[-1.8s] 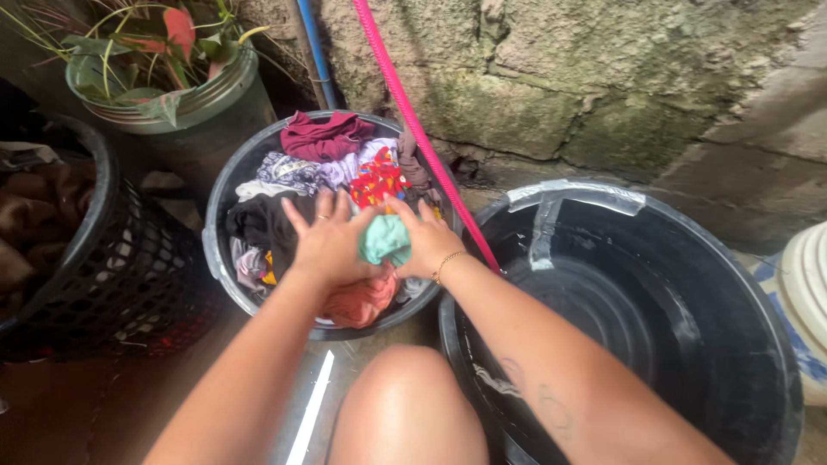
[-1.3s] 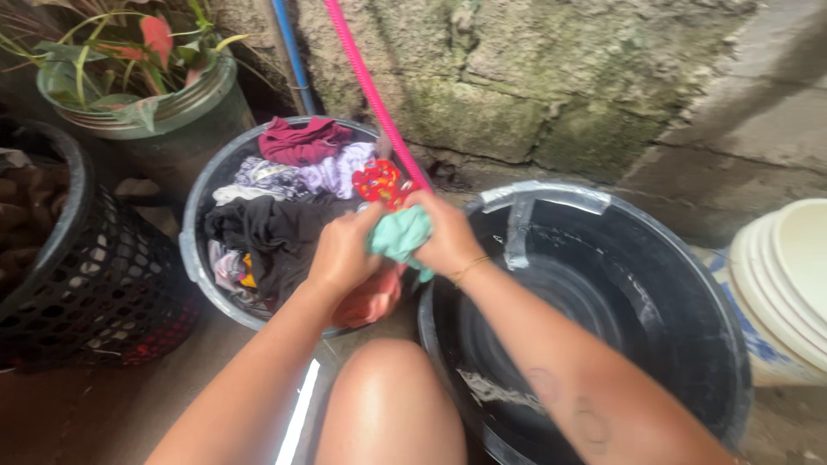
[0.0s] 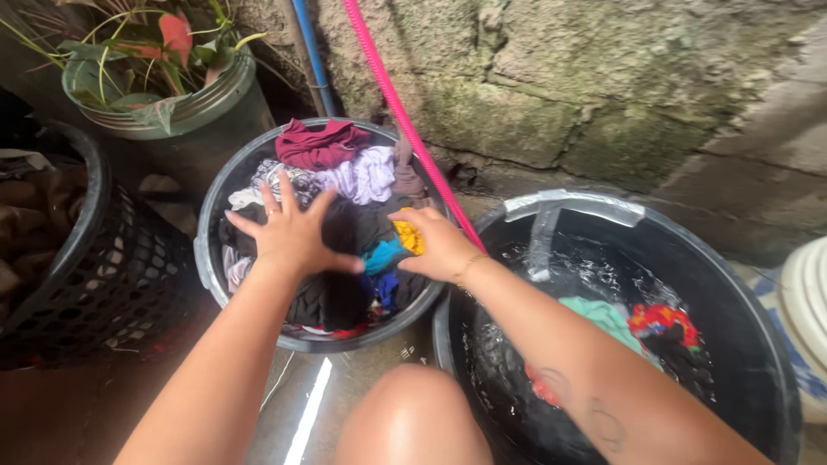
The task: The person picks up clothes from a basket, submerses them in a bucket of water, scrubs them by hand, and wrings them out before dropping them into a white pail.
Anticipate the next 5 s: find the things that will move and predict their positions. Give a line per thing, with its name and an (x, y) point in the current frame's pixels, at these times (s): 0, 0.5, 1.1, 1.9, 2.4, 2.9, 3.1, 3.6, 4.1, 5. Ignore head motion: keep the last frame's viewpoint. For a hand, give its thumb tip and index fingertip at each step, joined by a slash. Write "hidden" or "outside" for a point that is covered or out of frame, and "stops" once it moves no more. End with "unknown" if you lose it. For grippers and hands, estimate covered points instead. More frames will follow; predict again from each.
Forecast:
small black garment: (333, 265) (342, 251) (580, 288) (565, 340) (628, 345) (645, 307) (612, 325) (566, 325) (584, 331) (553, 317)
large black garment: (329, 300) (333, 289) (586, 336) hidden hidden hidden hidden hidden hidden hidden
left hand: (361, 264)/(332, 182) (342, 246)/(338, 213) (606, 266)/(567, 225) (506, 392)/(514, 373) (590, 313)/(590, 304) (651, 247)/(613, 211) (574, 271)/(539, 265) (536, 363)/(546, 339) (570, 317)/(549, 299) (552, 287)/(532, 268)
right hand: (402, 267)/(392, 218) (371, 281)/(371, 227) (615, 293)/(614, 251) (597, 441)/(585, 388) (667, 365)/(664, 342) (685, 313)/(686, 301) (658, 325)/(656, 312) (558, 383)/(579, 348) (614, 353)/(610, 340) (550, 340)/(581, 324)

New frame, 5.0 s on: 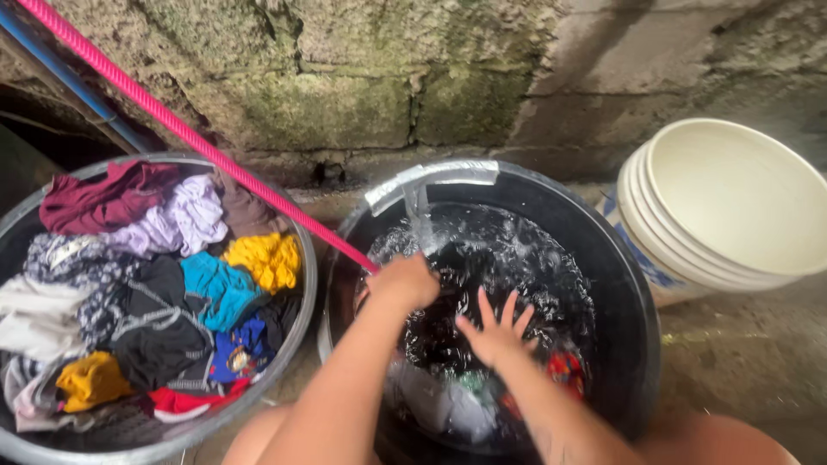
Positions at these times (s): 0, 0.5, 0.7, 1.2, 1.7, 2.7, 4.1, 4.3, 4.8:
small black garment: (446, 310) (466, 320) (467, 298) (431, 274) (478, 304) (462, 262) (446, 326) (451, 323) (479, 238)
left hand: (438, 277)/(417, 262) (465, 267)/(436, 260) (457, 240)/(468, 270) (450, 226)/(477, 231) (456, 274)/(429, 286) (414, 214)/(471, 235) (453, 284)/(421, 274) (459, 271)/(426, 265) (420, 198)/(489, 219)
right hand: (459, 321)/(483, 293) (485, 326)/(498, 311) (480, 272)/(488, 262) (401, 296)/(431, 296) (499, 264)/(513, 262) (470, 237)/(484, 218) (473, 346)/(489, 327) (482, 339)/(505, 321) (490, 200)/(500, 186)

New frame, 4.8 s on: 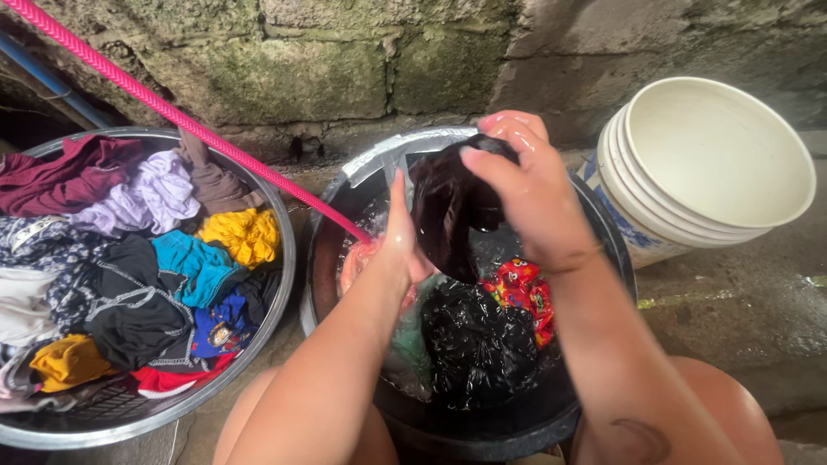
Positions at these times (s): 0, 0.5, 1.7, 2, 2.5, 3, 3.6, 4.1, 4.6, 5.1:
red patterned garment: (523, 292) (523, 292) (504, 286) (505, 309) (509, 266) (536, 272) stops
small black garment: (455, 207) (444, 222) (432, 260) (434, 265) (429, 256) (445, 265) (503, 205) (450, 251) (478, 237) (479, 241)
left hand: (395, 169)/(465, 189) (427, 206)/(449, 212) (422, 297)/(438, 291) (428, 293)/(443, 277) (444, 291)/(434, 258) (426, 285)/(436, 268) (476, 252)/(460, 228) (449, 232)/(441, 217) (427, 254)/(410, 198) (446, 234)/(460, 241)
right hand: (462, 164)/(472, 150) (417, 197)/(436, 216) (481, 310)/(492, 286) (492, 270)/(495, 278) (523, 234)/(522, 220) (467, 257)/(462, 265) (558, 150)/(552, 149) (470, 255)/(474, 239) (530, 198)/(513, 206) (515, 230)/(517, 220)

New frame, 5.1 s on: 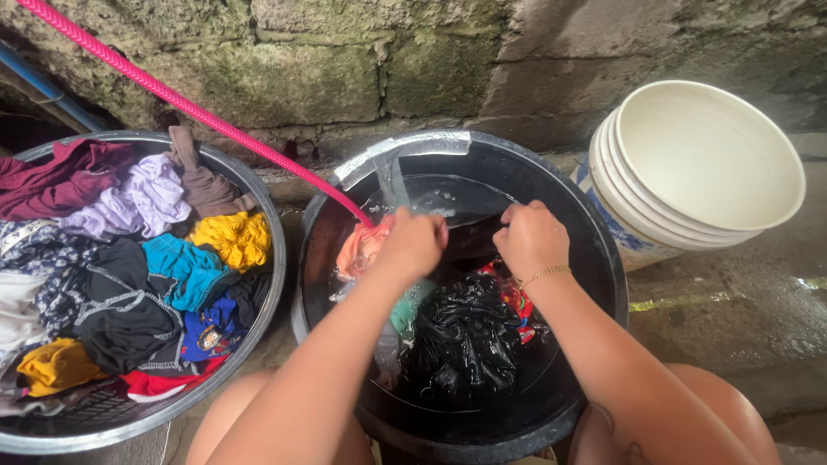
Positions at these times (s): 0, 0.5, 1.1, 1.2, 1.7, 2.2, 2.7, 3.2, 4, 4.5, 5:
small black garment: (470, 243) (452, 277) (471, 256) (482, 237) (460, 264) (453, 308) (483, 230) (460, 281) (464, 263) (541, 222) (518, 238)
left hand: (438, 235)/(452, 242) (442, 336)/(429, 284) (437, 228)/(432, 226) (448, 199)/(444, 194) (438, 269)/(441, 230) (425, 299)/(432, 279) (482, 174)/(471, 175) (478, 235)/(453, 217) (464, 307)/(449, 210) (486, 227)/(517, 182) (505, 239)/(508, 235)
right hand: (506, 232)/(509, 223) (481, 326)/(473, 285) (523, 239)/(500, 224) (556, 214)/(527, 198) (492, 270)/(478, 226) (484, 301)/(470, 273) (504, 223)/(494, 192) (454, 296)/(460, 277) (470, 240)/(475, 229) (602, 213)/(589, 206) (511, 200)/(491, 195)

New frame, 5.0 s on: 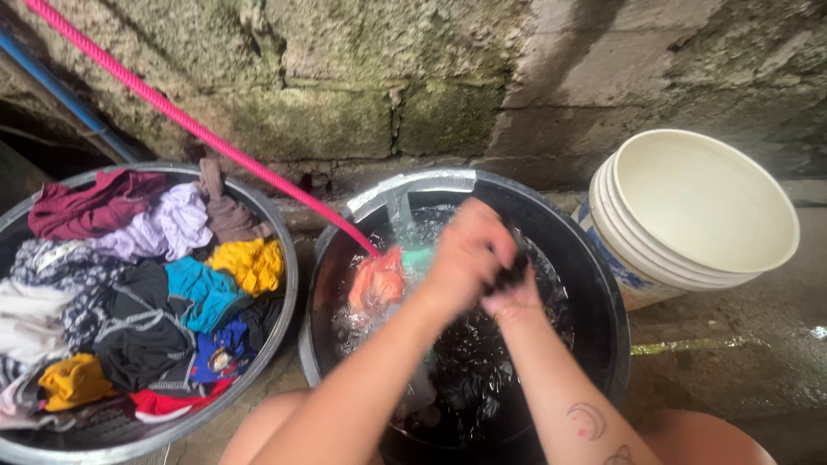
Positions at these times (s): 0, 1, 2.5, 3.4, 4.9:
mint green garment: (417, 261) (417, 261) (417, 261) (430, 258) (402, 237)
red patterned garment: (518, 292) (518, 292) (518, 292) (518, 292) (424, 206)
small black garment: (510, 265) (465, 234) (705, 252) hidden hidden
left hand: (496, 265)/(499, 261) (453, 180)/(472, 200) (516, 198)/(516, 224) (404, 219)/(410, 226) (425, 218)/(438, 227)
right hand: (507, 228)/(487, 223) (465, 241)/(495, 261) (628, 223)/(601, 223) (429, 283)/(442, 274) (380, 250)/(412, 239)

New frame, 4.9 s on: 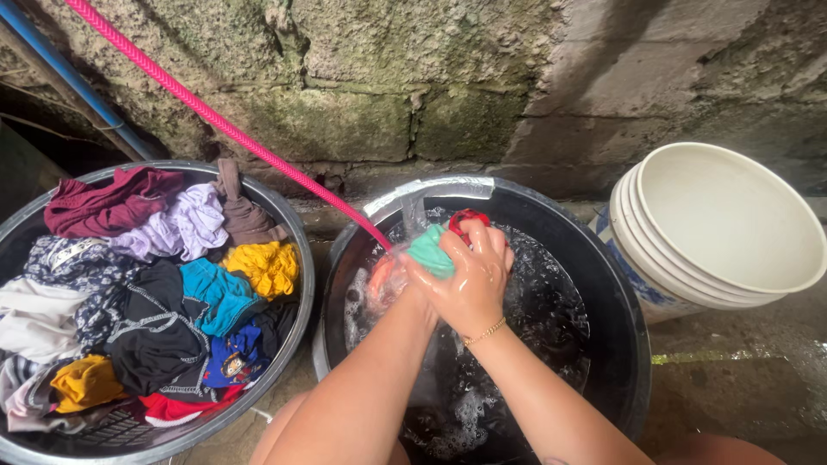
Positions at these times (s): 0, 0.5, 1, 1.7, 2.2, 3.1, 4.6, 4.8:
mint green garment: (432, 251) (497, 288) (447, 274) (454, 259) (471, 257) stops
red patterned garment: (468, 223) (528, 313) (452, 325) (452, 325) (452, 325) (608, 285) (508, 314) (508, 320)
grey garment: (428, 381) (428, 381) (428, 381) (444, 334) (444, 284) (528, 282) (459, 361) (472, 366)
left hand: (447, 228)/(461, 238) (475, 254)/(460, 259) (406, 226)/(416, 243) (430, 245)/(430, 256) (454, 231)/(497, 241) (488, 327)/(463, 266) (451, 296)/(429, 269) (446, 299)/(430, 270)
right hand: (405, 262)/(438, 251) (509, 241)/(525, 244) (469, 338)/(462, 320) (473, 275)/(462, 286) (431, 217)/(444, 214) (603, 219)/(581, 233) (462, 368)/(468, 364) (464, 372)/(470, 372)

